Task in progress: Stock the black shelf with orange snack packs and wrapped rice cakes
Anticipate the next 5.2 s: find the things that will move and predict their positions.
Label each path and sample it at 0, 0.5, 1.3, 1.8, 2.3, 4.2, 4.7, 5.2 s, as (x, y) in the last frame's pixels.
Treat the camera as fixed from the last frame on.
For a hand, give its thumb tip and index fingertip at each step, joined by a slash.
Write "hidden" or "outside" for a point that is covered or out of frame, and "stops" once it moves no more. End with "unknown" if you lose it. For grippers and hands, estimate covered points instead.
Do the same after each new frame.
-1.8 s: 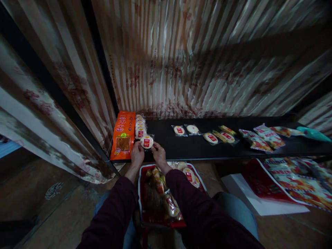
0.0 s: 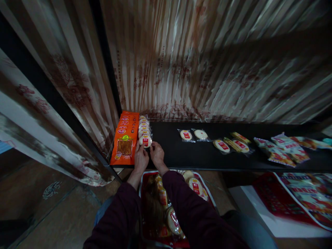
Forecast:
right hand: (152, 147)/(151, 144) (151, 147)/(150, 144) (152, 139)/(152, 135) (151, 134)/(152, 132) (150, 131)/(151, 129) (161, 192)/(156, 189) (177, 212)/(173, 196) (182, 218)/(179, 204)

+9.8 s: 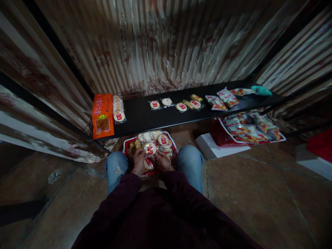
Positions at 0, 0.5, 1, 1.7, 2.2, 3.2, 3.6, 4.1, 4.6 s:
right hand: (154, 153)/(154, 150) (154, 152)/(156, 150) (155, 150)/(157, 149) (148, 154)/(149, 148) (149, 155)/(148, 151) (147, 154)/(148, 148) (151, 150)/(150, 145) (156, 146)/(153, 146) (151, 148)/(150, 142)

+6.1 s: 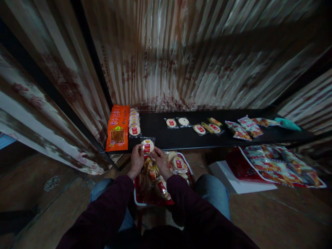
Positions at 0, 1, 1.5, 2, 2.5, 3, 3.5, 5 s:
wrapped round rice cake with red label: (147, 147) (137, 137) (137, 135) stops
left hand: (142, 151)/(143, 147) (134, 143)/(134, 135) (135, 143)/(134, 136) (136, 144)/(136, 137) (137, 145)/(137, 136) (138, 146)/(137, 137) (138, 145)/(138, 137) (150, 155)/(155, 149)
right hand: (152, 152)/(152, 147) (142, 140)/(142, 137) (142, 140)/(140, 136) (142, 139)/(141, 136) (142, 139)/(140, 136) (142, 138)/(143, 133) (141, 137)/(141, 132) (154, 151)/(150, 147)

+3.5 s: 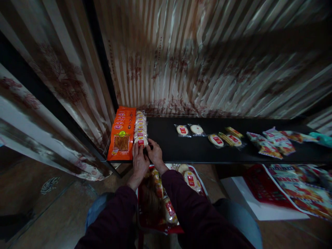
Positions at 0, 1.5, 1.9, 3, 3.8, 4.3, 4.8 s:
bunch of wrapped white rice cakes: hidden (182, 173) (182, 173) (182, 173) (179, 172) (180, 181) (177, 195)
left hand: (143, 155)/(144, 145) (157, 169)/(164, 162) (167, 187)/(173, 177) (169, 185)/(167, 174) (168, 173)/(166, 167) (169, 184)/(169, 175) unknown
right hand: (148, 146)/(147, 140) (162, 164)/(157, 158) (174, 182)/(167, 175) (188, 186)/(188, 178) (175, 176)/(179, 164) (178, 184)/(178, 170) (171, 198)/(169, 180)

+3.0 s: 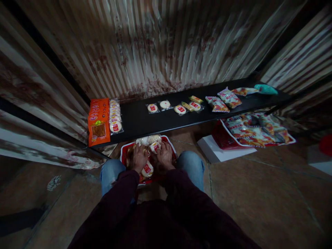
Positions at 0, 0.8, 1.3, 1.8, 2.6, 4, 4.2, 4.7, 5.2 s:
bunch of wrapped white rice cakes: (148, 140) (148, 139) (147, 145) (140, 152) (138, 152) stops
left hand: (145, 152)/(143, 145) (144, 144)/(143, 140) (144, 151)/(144, 144) unknown
right hand: (159, 148)/(159, 143) (150, 144)/(153, 135) (150, 149)/(150, 139) (143, 158)/(141, 147) (145, 159)/(144, 151) (154, 160)/(157, 150) (155, 158)/(156, 150) (152, 159)/(151, 155) (153, 157)/(153, 153)

